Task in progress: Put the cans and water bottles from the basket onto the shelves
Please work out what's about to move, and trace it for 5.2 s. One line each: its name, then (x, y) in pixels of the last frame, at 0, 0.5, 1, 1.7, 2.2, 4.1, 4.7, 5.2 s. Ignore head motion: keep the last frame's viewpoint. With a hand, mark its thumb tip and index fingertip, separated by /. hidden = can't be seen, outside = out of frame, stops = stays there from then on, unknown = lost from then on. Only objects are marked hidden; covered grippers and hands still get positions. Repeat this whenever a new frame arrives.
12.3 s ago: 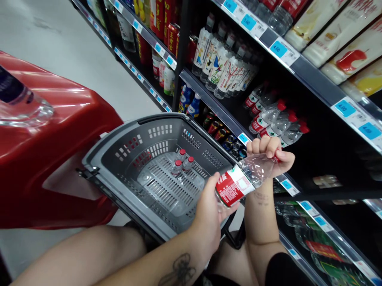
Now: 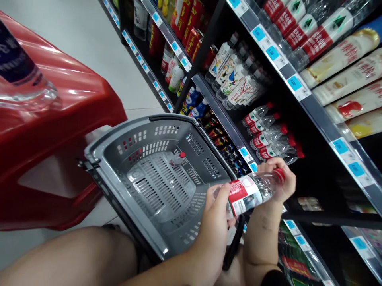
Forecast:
small red-capped water bottle: (249, 193) (253, 200) (242, 188) (258, 173) (261, 124) hidden hidden hidden
small red-capped water bottle: (177, 160) (177, 160) (177, 160) (177, 160) (177, 160) (177, 180) (251, 206) (245, 208)
left hand: (224, 186)/(228, 188) (226, 190)/(237, 198) (240, 208)/(228, 185) (234, 205)/(219, 189) (233, 209)/(232, 198) (235, 216)/(246, 223) (226, 199)/(228, 197) (222, 210)/(233, 215)
right hand: (280, 167)/(268, 167) (288, 170)/(276, 181) (261, 157)/(254, 165) (282, 153)/(279, 159) (270, 112)/(275, 115) (177, 169)/(185, 170) (275, 177)/(263, 182) (259, 176)/(259, 180)

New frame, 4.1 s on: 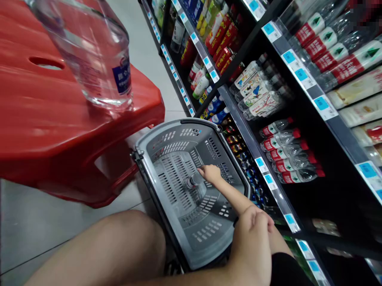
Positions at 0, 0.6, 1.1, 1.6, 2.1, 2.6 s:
small red-capped water bottle: (196, 180) (278, 215) (276, 217) (273, 205) (279, 208) (262, 197)
left hand: (259, 219)/(271, 226) (249, 202)/(249, 201) (243, 212)/(253, 219) (269, 225)/(256, 202) (244, 195)/(248, 202) (252, 193)/(243, 188)
right hand: (197, 169)/(203, 171) (298, 190)/(283, 193) (282, 186)/(280, 190) (279, 175)/(277, 184) (297, 190)/(293, 193) (269, 172)/(267, 183)

